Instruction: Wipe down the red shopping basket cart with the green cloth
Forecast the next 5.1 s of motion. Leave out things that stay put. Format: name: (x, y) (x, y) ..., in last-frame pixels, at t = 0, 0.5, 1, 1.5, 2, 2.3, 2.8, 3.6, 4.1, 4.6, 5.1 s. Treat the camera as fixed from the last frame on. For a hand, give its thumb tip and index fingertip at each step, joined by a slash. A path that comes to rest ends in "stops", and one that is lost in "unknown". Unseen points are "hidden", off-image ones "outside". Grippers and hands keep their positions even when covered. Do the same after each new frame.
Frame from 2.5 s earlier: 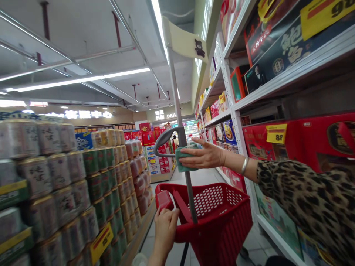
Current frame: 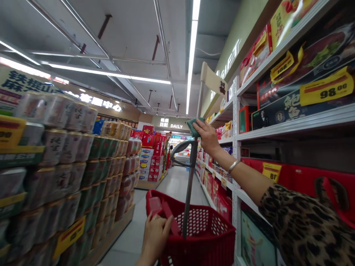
red shopping basket cart: (194, 233) (194, 239) (186, 235) (177, 225) (185, 230) (185, 234) (187, 228) (189, 229) (178, 244) (180, 246) (178, 233)
green cloth: (195, 126) (196, 164) (187, 227) (201, 238) (226, 227) (215, 230) (193, 233) (210, 239) (230, 235) (237, 241) (232, 223)
left hand: (172, 216)/(169, 235) (175, 214)/(172, 234) (174, 214)/(173, 234) (192, 221)/(193, 214) (162, 209)/(161, 209) (164, 221)/(160, 238) (188, 243)/(175, 251) outside/(202, 231) (170, 238)/(172, 229) (178, 250)/(173, 254) (187, 235)/(180, 239)
right hand: (201, 134)/(191, 124) (202, 174)/(193, 159) (196, 240)/(183, 222) (208, 248)/(196, 227) (236, 243)/(223, 221) (220, 247)/(209, 222) (197, 242)/(187, 228) (217, 253)/(202, 234) (247, 255)/(225, 231) (249, 259)/(234, 232) (235, 229)/(226, 218)

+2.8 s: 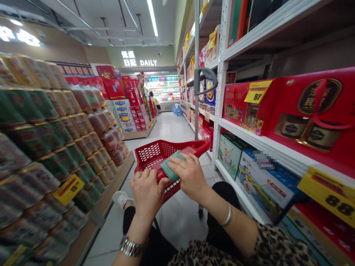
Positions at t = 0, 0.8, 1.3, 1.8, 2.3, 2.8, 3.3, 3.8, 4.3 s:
red shopping basket cart: (165, 164) (160, 169) (163, 173) (167, 172) (164, 165) (166, 170) (168, 174) (164, 171) (164, 172)
green cloth: (172, 166) (187, 166) (206, 157) (211, 160) (208, 147) (202, 146) (197, 152) (164, 183) (194, 155)
left hand: (167, 175)/(158, 180) (196, 199)/(174, 168) (155, 171)/(156, 165) (165, 175)/(162, 177) (172, 164)/(167, 167) (181, 176)/(177, 163) (156, 195)/(148, 205) (154, 198)/(149, 202) (159, 200)/(151, 205)
right hand: (177, 170)/(166, 164) (194, 172)/(180, 165) (218, 166)/(201, 156) (219, 168)/(209, 155) (211, 151)/(204, 145) (203, 150)/(198, 148) (199, 155)/(192, 153) (164, 189)/(159, 185) (194, 159)/(188, 155)

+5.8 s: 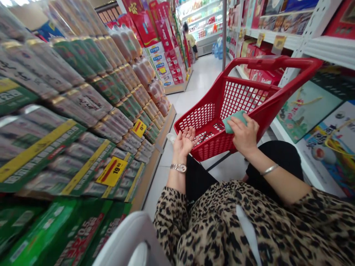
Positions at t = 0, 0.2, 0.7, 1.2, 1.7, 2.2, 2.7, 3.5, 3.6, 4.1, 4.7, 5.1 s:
red shopping basket cart: (225, 115) (224, 115) (225, 117) (217, 122) (211, 121) (208, 123) (219, 113) (215, 120) (213, 122) (207, 128) (209, 129) (208, 126)
green cloth: (234, 121) (233, 122) (205, 142) (257, 105) (252, 104) (220, 124) (238, 111) (223, 130) (227, 127) (276, 88) (241, 115) (221, 133)
left hand: (181, 131)/(187, 129) (179, 131)/(186, 128) (178, 132)/(185, 130) (186, 129)/(188, 131) (206, 143)/(203, 141) (193, 140)/(192, 137) (210, 144)/(206, 145) (206, 151)/(201, 156) (202, 153)/(197, 158) (190, 160)/(185, 162) (191, 161)/(186, 164) (196, 159)/(191, 162)
right hand: (235, 128)/(226, 122) (233, 129)/(224, 124) (205, 147)/(198, 143) (263, 109)/(248, 105) (254, 113)/(244, 104) (220, 129)/(214, 124) (242, 116)/(231, 111) (228, 135)/(217, 129) (232, 132)/(221, 126) (286, 96)/(270, 87) (246, 122)/(234, 115) (225, 140)/(214, 133)

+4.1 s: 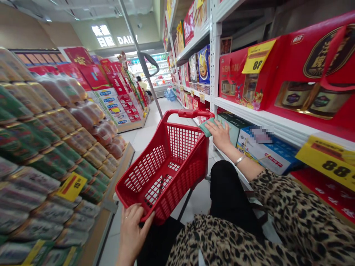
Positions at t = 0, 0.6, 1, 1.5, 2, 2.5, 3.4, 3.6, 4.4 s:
red shopping basket cart: (166, 166) (168, 167) (167, 164) (172, 153) (175, 153) (176, 147) (169, 150) (168, 153) (162, 159)
green cloth: (207, 127) (192, 148) (180, 169) (184, 162) (193, 160) (200, 158) (200, 160) (207, 159) (191, 148)
left hand: (152, 213)/(146, 218) (152, 213)/(148, 220) (159, 208)/(154, 215) (179, 189)/(172, 188) (162, 178)/(158, 170) (173, 171)/(170, 172) (198, 179)/(201, 169) (164, 165)/(162, 162) (129, 160)/(119, 169)
right hand: (214, 132)/(204, 126) (197, 154)/(186, 149) (185, 174)/(173, 171) (191, 167)/(179, 163) (199, 162)/(189, 161) (208, 165)/(196, 158) (208, 161)/(198, 158) (213, 163)/(203, 159) (196, 152)/(189, 147)

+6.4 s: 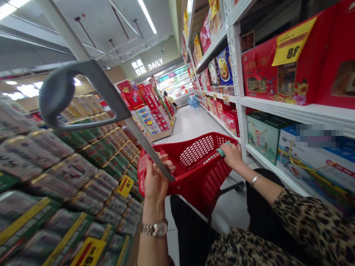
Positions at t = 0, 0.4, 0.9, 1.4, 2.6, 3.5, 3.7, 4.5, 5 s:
red shopping basket cart: (191, 166) (189, 167) (188, 171) (191, 170) (189, 169) (187, 176) stops
green cloth: hidden (186, 172) (201, 166) (230, 146) (184, 177) (195, 173) (210, 163) (232, 144) (203, 167)
left hand: (149, 156)/(167, 159) (153, 155)/(164, 163) (148, 158)/(164, 169) (151, 160)/(165, 169) stops

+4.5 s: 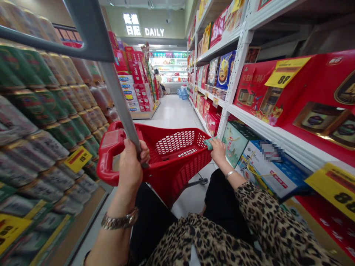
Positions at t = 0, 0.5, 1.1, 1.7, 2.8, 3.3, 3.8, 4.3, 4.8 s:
red shopping basket cart: (164, 159) (165, 160) (165, 159) (170, 159) (172, 155) (179, 144) (185, 142) (179, 142) (176, 145)
green cloth: (209, 143) (178, 157) (176, 161) (191, 153) (189, 150) (195, 151) (202, 148) (202, 145) (207, 143)
left hand: (129, 134)/(145, 150) (126, 135)/(143, 149) (127, 138)/(144, 150) (136, 137)/(152, 150) (134, 140)/(138, 139) (166, 135)/(166, 132) (164, 129)/(165, 123) (146, 133)/(151, 132) (154, 138)/(153, 143)
right hand: (214, 150)/(207, 142) (185, 166)/(175, 155) (185, 167)/(174, 158) (197, 160)/(189, 150) (196, 156)/(188, 145) (196, 160)/(195, 144) (210, 160)/(200, 142) (209, 154)/(201, 138) (210, 152)/(203, 138)

